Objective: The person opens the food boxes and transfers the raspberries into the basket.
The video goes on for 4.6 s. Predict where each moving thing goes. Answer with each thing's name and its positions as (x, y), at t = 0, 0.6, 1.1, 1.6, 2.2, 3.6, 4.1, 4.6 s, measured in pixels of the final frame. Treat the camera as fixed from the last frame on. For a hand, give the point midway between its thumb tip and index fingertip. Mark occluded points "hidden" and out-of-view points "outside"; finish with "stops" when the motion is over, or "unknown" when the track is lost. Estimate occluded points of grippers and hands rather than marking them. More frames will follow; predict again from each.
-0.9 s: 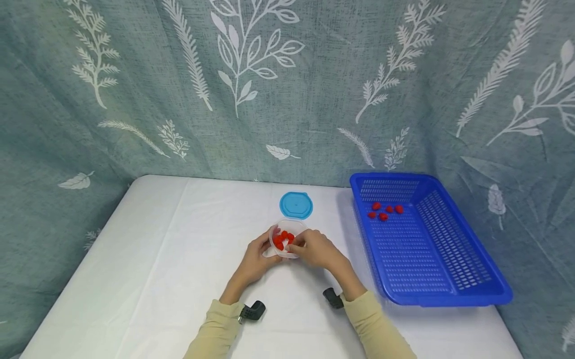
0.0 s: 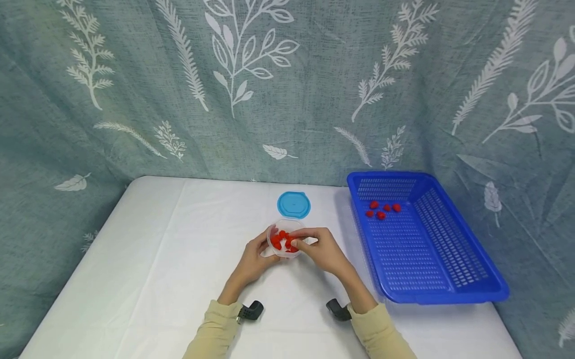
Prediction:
red raspberry: (294, 243) (316, 223) (372, 185) (392, 191) (395, 209) (392, 218) stops
right hand: (298, 237) (321, 223) (373, 187) (393, 191) (396, 207) (394, 187) (355, 196) (304, 234)

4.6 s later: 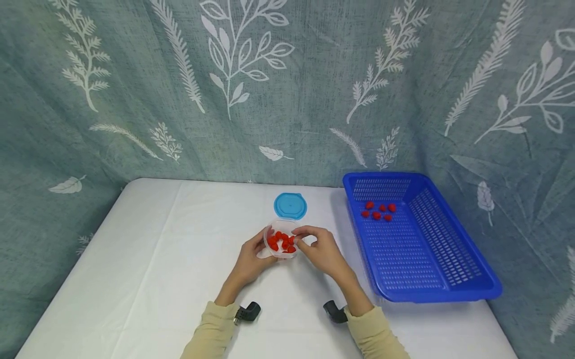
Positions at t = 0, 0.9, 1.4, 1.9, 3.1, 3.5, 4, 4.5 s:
right hand: (301, 235) (290, 242) (290, 243) (286, 248) (287, 244) (287, 243) (291, 241) (295, 243)

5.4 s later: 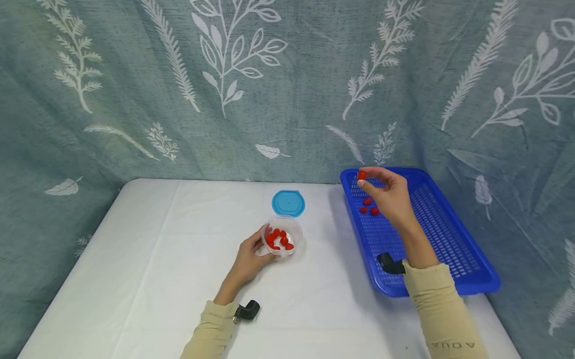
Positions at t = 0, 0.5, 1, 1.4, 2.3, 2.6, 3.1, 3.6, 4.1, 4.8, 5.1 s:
red raspberry: (362, 176) (364, 189) (359, 203) (360, 203) (365, 203) stops
right hand: (363, 177) (366, 191) (361, 203) (359, 203) (352, 167) (328, 185) (293, 231) (290, 236) stops

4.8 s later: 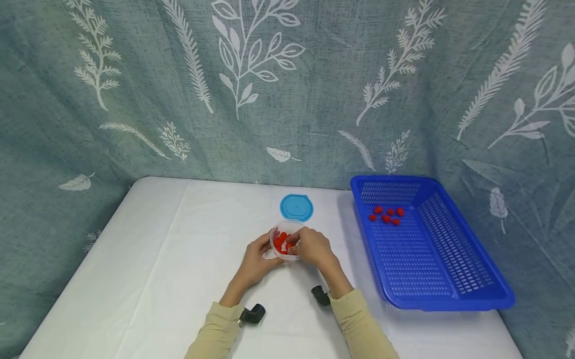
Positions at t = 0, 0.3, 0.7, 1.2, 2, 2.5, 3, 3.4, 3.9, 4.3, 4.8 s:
red raspberry: hidden hidden (292, 240) (290, 238) (306, 228) (360, 203) (386, 175) (375, 189) (370, 205) stops
right hand: (296, 245) (296, 243) (295, 239) (295, 236) (312, 228) (363, 203) (387, 175) (378, 190) (373, 206) stops

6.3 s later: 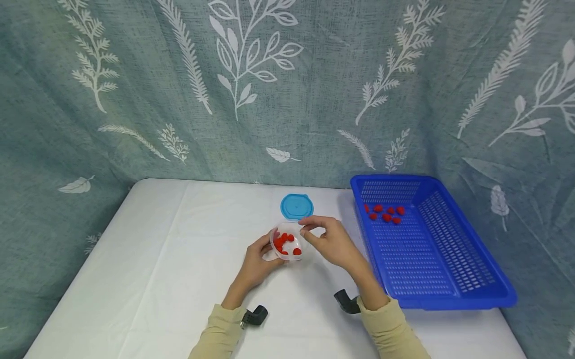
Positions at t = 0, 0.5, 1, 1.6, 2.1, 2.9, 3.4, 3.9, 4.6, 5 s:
red raspberry: (297, 251) (297, 251) (297, 251) (293, 251) (290, 249) (290, 247) (291, 242) (292, 239) (300, 233) (332, 210)
right hand: (306, 226) (298, 238) (298, 245) (298, 245) (297, 249) (295, 247) (295, 242) (296, 237) (306, 231) (336, 211)

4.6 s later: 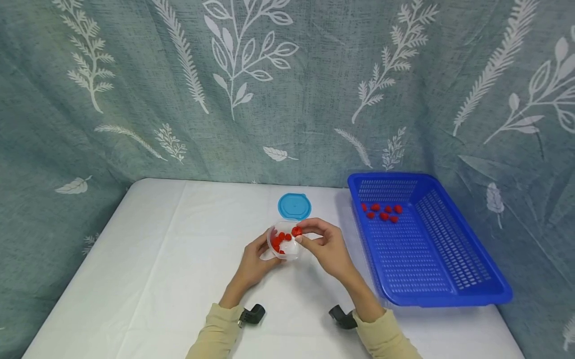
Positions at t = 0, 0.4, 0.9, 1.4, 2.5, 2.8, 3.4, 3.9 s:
red raspberry: (296, 231) (328, 209) (384, 167) (392, 185) (384, 204) stops
right hand: (303, 230) (333, 210) (384, 170) (395, 186) (386, 203) (386, 183) (348, 171) (307, 220)

